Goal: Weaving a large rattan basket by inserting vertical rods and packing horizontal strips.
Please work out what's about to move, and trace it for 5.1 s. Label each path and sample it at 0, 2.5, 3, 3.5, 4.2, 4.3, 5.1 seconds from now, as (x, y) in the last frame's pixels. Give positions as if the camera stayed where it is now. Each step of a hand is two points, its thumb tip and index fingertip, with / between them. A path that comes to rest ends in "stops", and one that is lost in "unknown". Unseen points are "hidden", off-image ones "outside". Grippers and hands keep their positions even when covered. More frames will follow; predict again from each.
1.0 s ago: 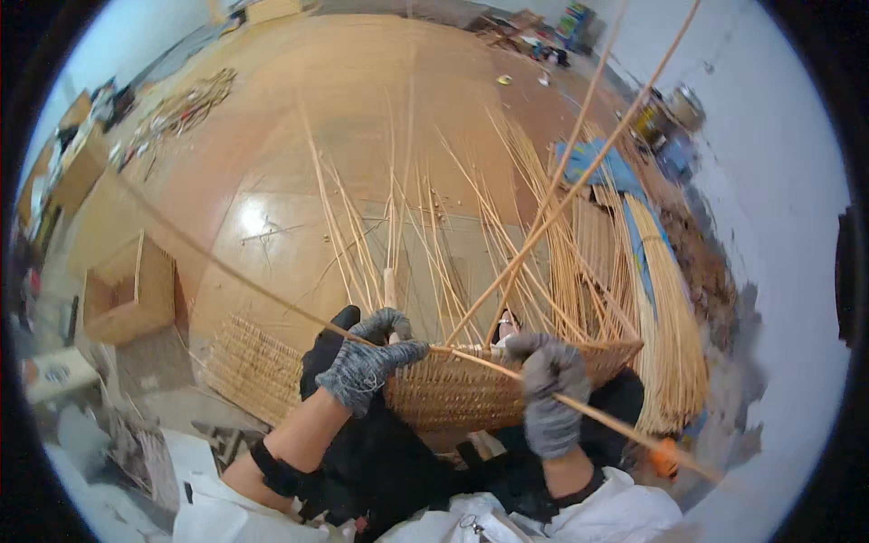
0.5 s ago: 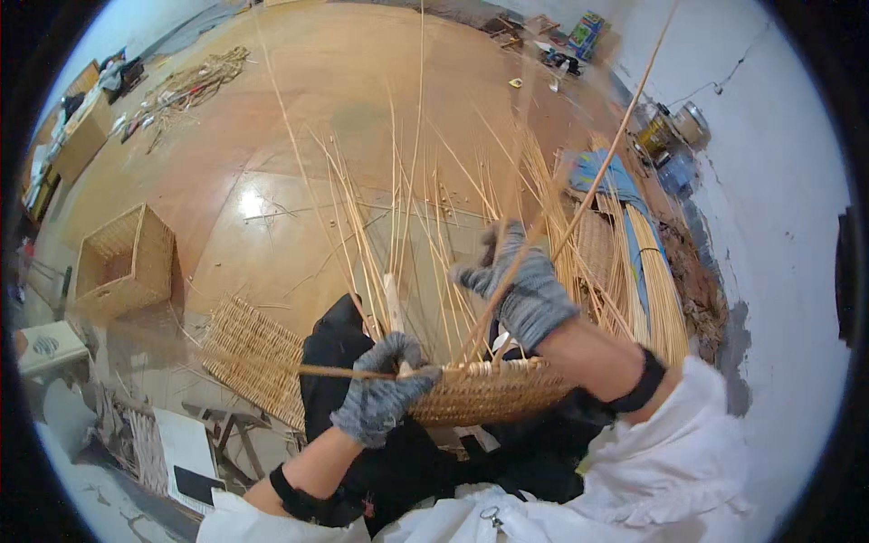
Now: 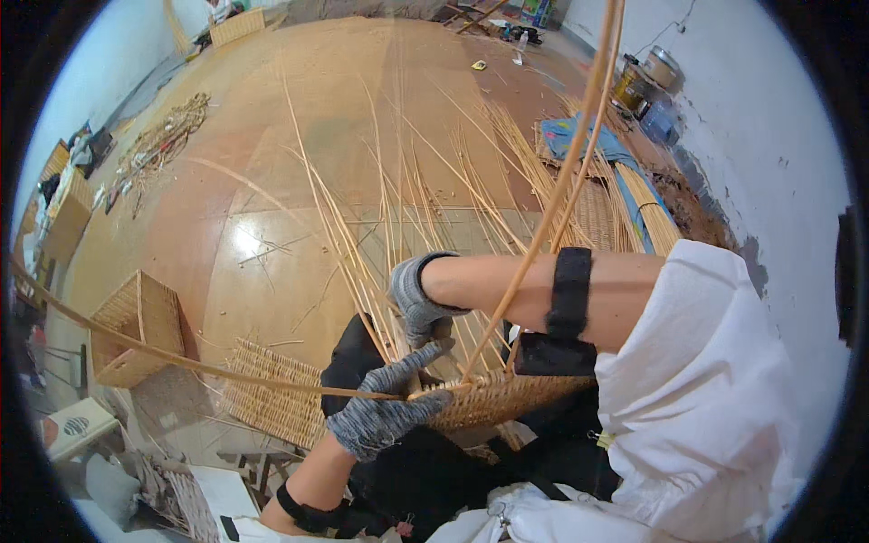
large unfinished rattan basket with long upright rods: (486, 394) (478, 402) (472, 399) (496, 402) (518, 390) (515, 391) (513, 396)
left hand: (449, 401)/(444, 352) (434, 421)/(435, 388) (414, 413)/(422, 376) (432, 414)/(446, 380) (483, 409)/(466, 396) (481, 408)/(464, 395) (472, 412)/(489, 370)
right hand: (429, 343)/(438, 325) (430, 356)/(432, 361) (440, 274)/(432, 255) (530, 392)/(515, 383) (571, 443)/(565, 429) (565, 453)/(559, 437) (460, 359)/(455, 358)

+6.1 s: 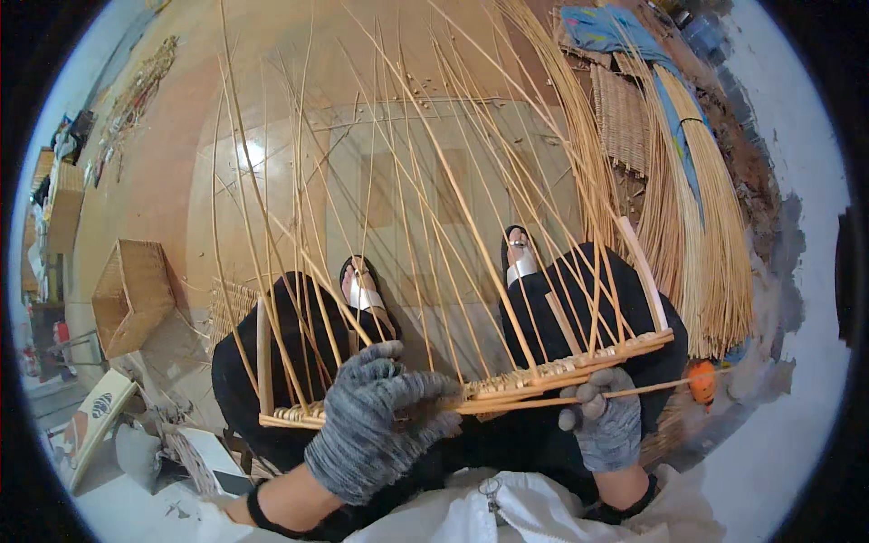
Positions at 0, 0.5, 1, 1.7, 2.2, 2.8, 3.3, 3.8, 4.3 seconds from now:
large unfinished rattan basket with long upright rods: (475, 388) (482, 392) (466, 396) (454, 386) (463, 386) (467, 383) (457, 390) (458, 383) (433, 408)
left hand: (452, 419)/(450, 395) (468, 419)/(461, 408) (478, 429)/(466, 396) (490, 391)/(495, 357) (478, 399)/(486, 369) (486, 402)/(492, 371) (486, 400)/(487, 373) (497, 404)/(493, 363) (446, 421)/(425, 376)
right hand: (596, 402)/(592, 379) (599, 398)/(591, 387) (545, 412)/(537, 408) (491, 214)/(486, 225) (542, 244)/(548, 236) (576, 238)/(579, 225) (609, 277)/(606, 273) (563, 235)/(571, 228) (403, 217)/(397, 218)

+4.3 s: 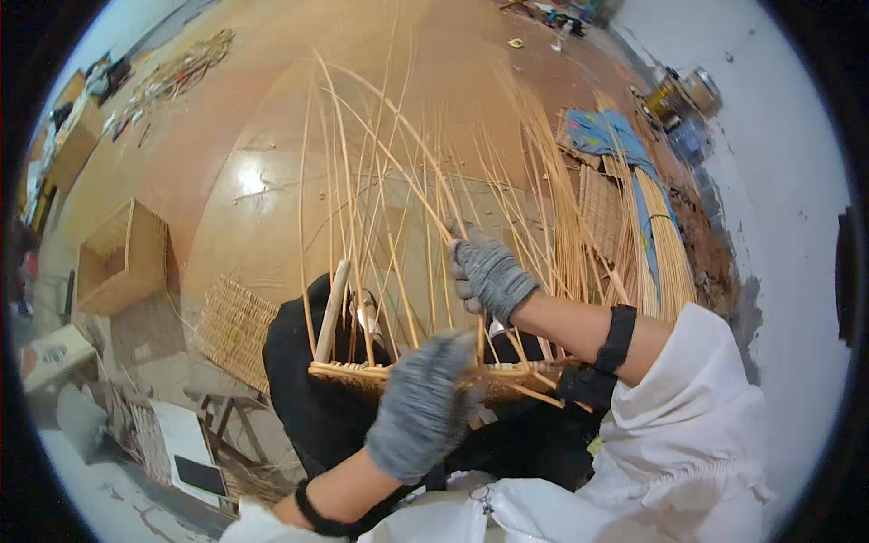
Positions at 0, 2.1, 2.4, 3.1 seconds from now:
large unfinished rattan basket with long upright rods: (468, 377) (479, 369) (494, 376) (500, 381)
left hand: (474, 392)/(469, 348) (416, 380)/(402, 310) (425, 400)/(426, 322) (445, 404)/(433, 325)
right hand: (452, 245)/(444, 246) (607, 441)/(598, 442) (622, 430)/(611, 426) (616, 469)/(612, 463)

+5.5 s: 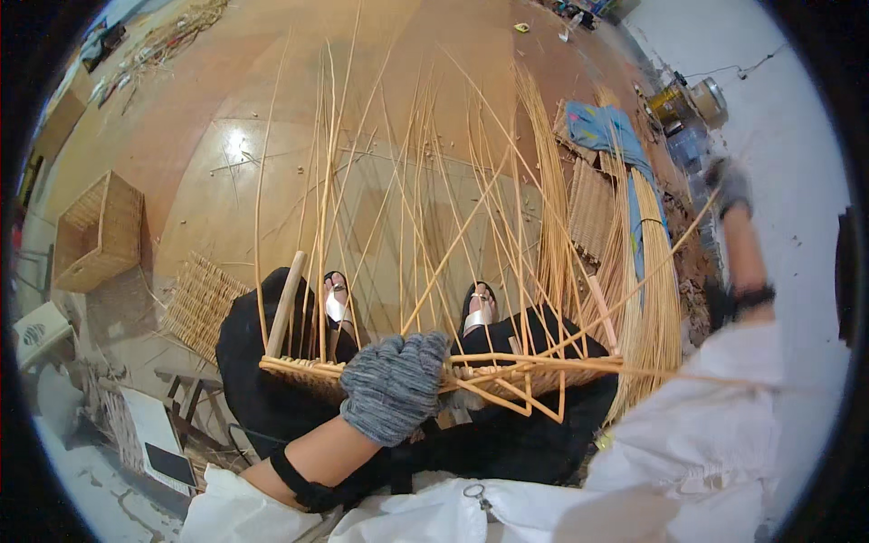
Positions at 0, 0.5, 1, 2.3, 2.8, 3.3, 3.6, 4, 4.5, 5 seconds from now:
large unfinished rattan basket with long upright rods: (445, 373) (453, 383) (448, 377) (500, 418) (506, 406) (505, 405) (499, 410) (521, 431) (499, 417) (493, 397)
left hand: (453, 388)/(441, 343) (442, 392)/(440, 358) (428, 382)/(434, 350) (460, 452)/(462, 346) (462, 446)/(448, 323) (459, 442)/(463, 332) (451, 442)/(448, 326) (457, 479)/(443, 310) (434, 469)/(424, 320) (427, 480)/(396, 323)
right hand: (708, 185)/(713, 188) (438, 247)/(425, 242) (571, 387)/(563, 319) (627, 424)/(620, 415) (595, 472)/(591, 464) (554, 471)/(553, 460) (556, 428)/(576, 391) (548, 476)/(546, 472) (541, 431)/(543, 420) (536, 123)/(526, 123)

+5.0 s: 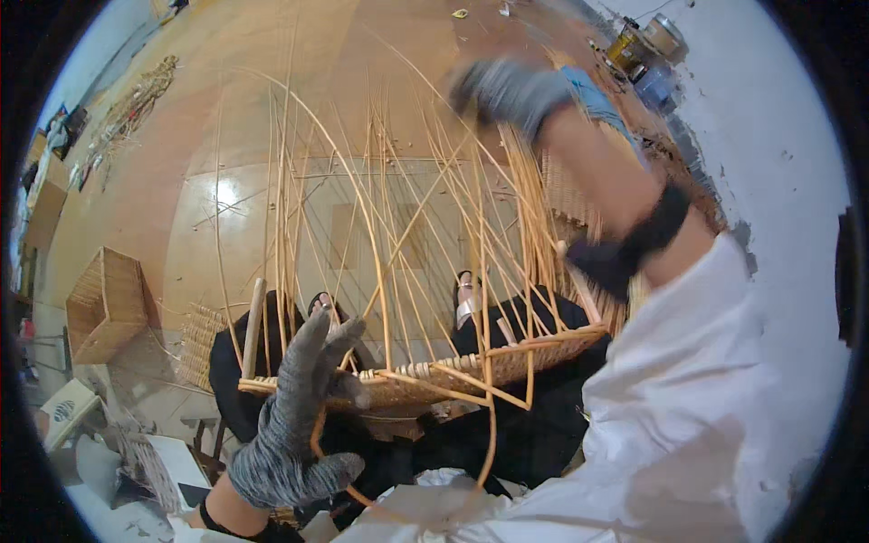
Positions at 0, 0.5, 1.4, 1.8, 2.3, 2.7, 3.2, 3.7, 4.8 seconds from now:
large unfinished rattan basket with long upright rods: (432, 377) (440, 369) (436, 374) (458, 377) (448, 370) (423, 376) (435, 383) (420, 390) (478, 396)
left hand: (376, 466)/(326, 319) (507, 422)/(488, 334) (453, 400)/(465, 341) (491, 409)/(476, 358) (486, 349)/(461, 336) (336, 394)/(341, 355) (360, 439)/(361, 413) (353, 407)/(345, 373) (430, 402)/(456, 366)
right hand: (463, 101)/(455, 104) (597, 242)/(595, 249) (416, 285)/(423, 264) (519, 428)/(539, 343) (518, 353)/(518, 325) (489, 376)/(490, 347) (504, 431)/(504, 408) (426, 399)/(430, 379) (496, 413)/(531, 368)

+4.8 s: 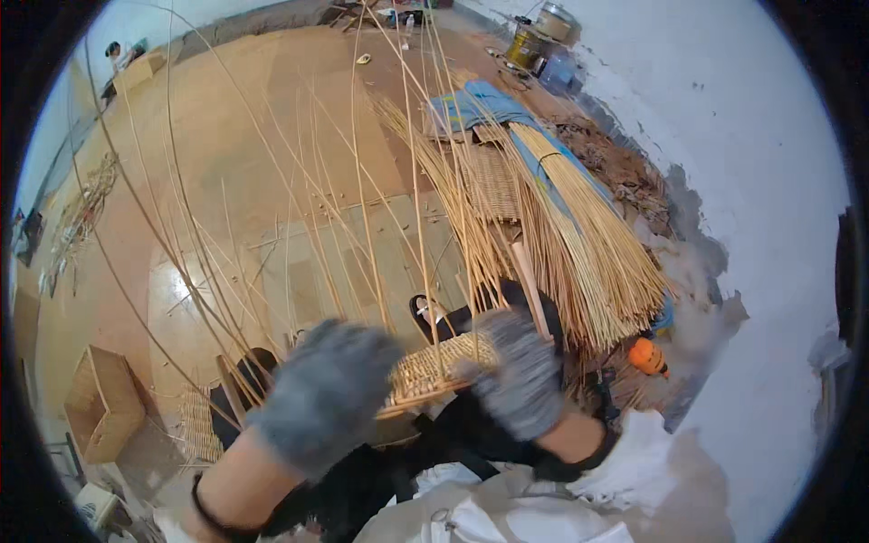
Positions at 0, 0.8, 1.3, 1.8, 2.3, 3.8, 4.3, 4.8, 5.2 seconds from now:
large unfinished rattan basket with long upright rods: (428, 373) (381, 393) (369, 394) (367, 397) (375, 395) (327, 268) (227, 311) (352, 322) (384, 318)
small black tie cord: hidden hidden hidden hidden hidden (588, 374) (615, 348) (660, 296) hidden
left hand: (389, 387)/(399, 351) (225, 300)/(222, 302) (231, 286)/(235, 277) (268, 275)/(275, 267) (232, 369)/(208, 298) (189, 161)/(179, 161) (104, 200)/(102, 218) (134, 250)/(132, 234) (153, 234)/(148, 225)
right hand: (450, 385)/(467, 339) (470, 382)/(490, 343) (469, 384)/(487, 347) (469, 386)/(488, 349) (476, 381)/(490, 353) (596, 360)/(598, 361) (471, 424)/(469, 423) (658, 310)/(651, 294) unknown

